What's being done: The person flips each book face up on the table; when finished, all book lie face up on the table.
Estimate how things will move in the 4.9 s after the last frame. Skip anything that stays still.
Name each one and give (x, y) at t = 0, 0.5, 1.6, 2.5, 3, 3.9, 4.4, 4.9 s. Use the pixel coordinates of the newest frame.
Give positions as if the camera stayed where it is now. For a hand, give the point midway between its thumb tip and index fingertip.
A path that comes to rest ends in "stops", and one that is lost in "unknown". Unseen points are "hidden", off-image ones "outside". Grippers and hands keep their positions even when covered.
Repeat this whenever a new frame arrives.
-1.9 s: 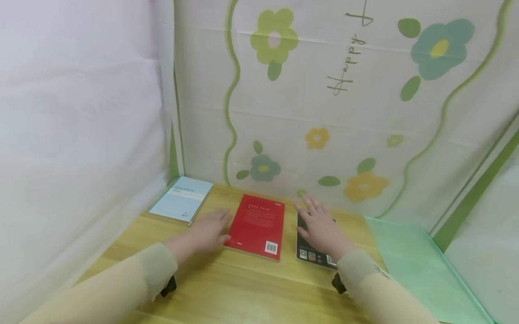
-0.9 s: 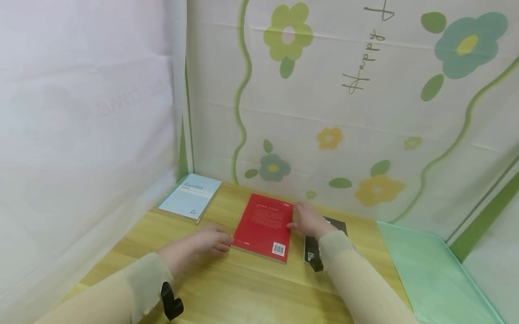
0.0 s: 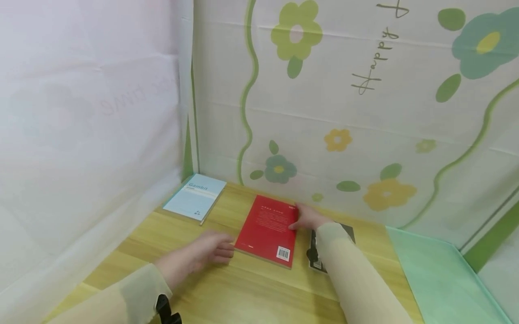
red book: (268, 229) (268, 229) (269, 230) (270, 233) (268, 232) (270, 224) (271, 224) (271, 219)
left hand: (230, 243) (232, 245) (238, 244) (236, 246) (234, 246) (232, 236) stops
right hand: (292, 217) (291, 218) (291, 220) (301, 210) (301, 202) (303, 200) (306, 197) (306, 194)

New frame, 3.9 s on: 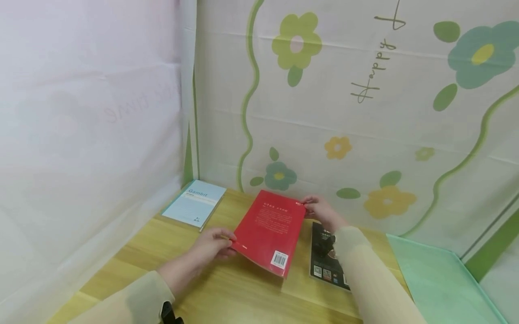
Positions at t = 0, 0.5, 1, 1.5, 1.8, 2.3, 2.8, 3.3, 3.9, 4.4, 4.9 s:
red book: (270, 230) (271, 230) (272, 225) (271, 226) (270, 226) (269, 223) (270, 224) (271, 223) (274, 219) (275, 222) (276, 226)
left hand: (232, 242) (232, 242) (232, 239) (233, 240) (234, 241) (233, 238) (235, 242) (237, 245) (239, 250) (246, 261) (247, 268)
right hand: (303, 206) (306, 203) (306, 200) (305, 200) (303, 198) (304, 195) (306, 194) (306, 190) (305, 188) stops

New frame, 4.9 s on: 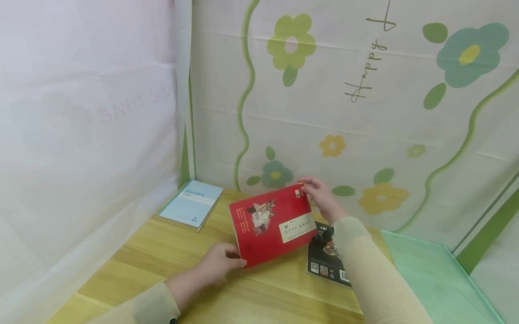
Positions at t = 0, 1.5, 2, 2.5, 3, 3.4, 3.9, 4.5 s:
red book: (273, 224) (270, 225) (271, 225) (269, 229) (267, 233) (270, 232) (268, 232) (263, 232)
left hand: (246, 265) (250, 268) (255, 269) (264, 275) (274, 277) (281, 275) stops
right hand: (301, 185) (293, 189) (291, 188) (283, 191) (276, 194) (272, 195) (269, 197) (260, 194)

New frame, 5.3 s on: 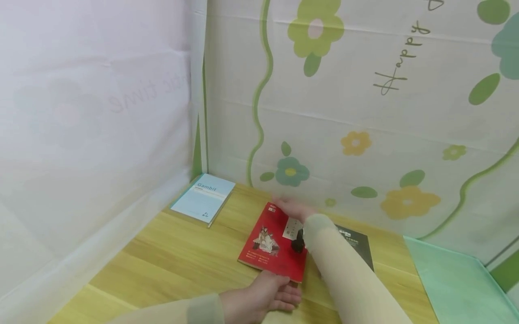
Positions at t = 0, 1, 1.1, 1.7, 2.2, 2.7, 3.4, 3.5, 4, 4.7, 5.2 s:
black illustrated book: (348, 254) (348, 254) (348, 254) (348, 254) (348, 254) (348, 254) (353, 262) stops
left hand: (293, 283) (293, 291) (293, 289) (315, 291) (326, 279) (320, 269) (324, 269) (326, 270) (333, 275) (335, 279) (334, 280)
right hand: (274, 198) (335, 201) (350, 206) (369, 232) (367, 234) (369, 237) (366, 248) (366, 248) (366, 247) (365, 247) (367, 241)

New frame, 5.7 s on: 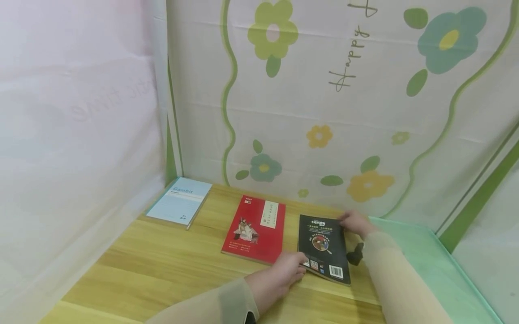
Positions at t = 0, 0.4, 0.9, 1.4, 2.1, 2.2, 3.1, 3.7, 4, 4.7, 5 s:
black illustrated book: (322, 246) (325, 247) (326, 246) (325, 243) (326, 239) (326, 237) (325, 229) (326, 228) (327, 227) (324, 224) (327, 228)
left hand: (306, 261) (306, 262) (300, 260) (301, 259) (304, 262) (303, 260) (300, 251) (300, 250) (300, 249) (303, 247) (305, 252)
right hand: (343, 225) (344, 221) (347, 219) (347, 219) (347, 213) (346, 213) (345, 207) (347, 205) stops

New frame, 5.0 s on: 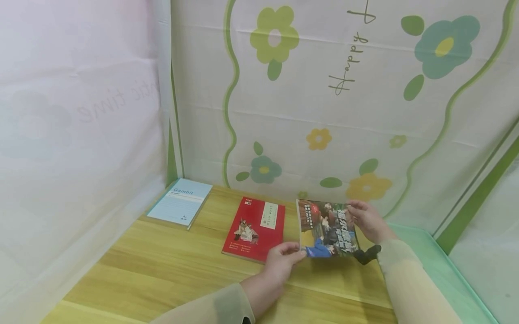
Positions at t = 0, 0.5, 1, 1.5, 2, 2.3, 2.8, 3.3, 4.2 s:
black illustrated book: (327, 229) (326, 231) (326, 232) (325, 235) (324, 240) (324, 244) (322, 243) (319, 241) (314, 237)
left hand: (305, 252) (307, 255) (308, 259) (310, 264) (314, 273) (320, 278) (325, 276) (326, 276) (335, 271)
right hand: (348, 207) (346, 208) (345, 209) (343, 209) (339, 209) (335, 209) (327, 207) (318, 205) (299, 206)

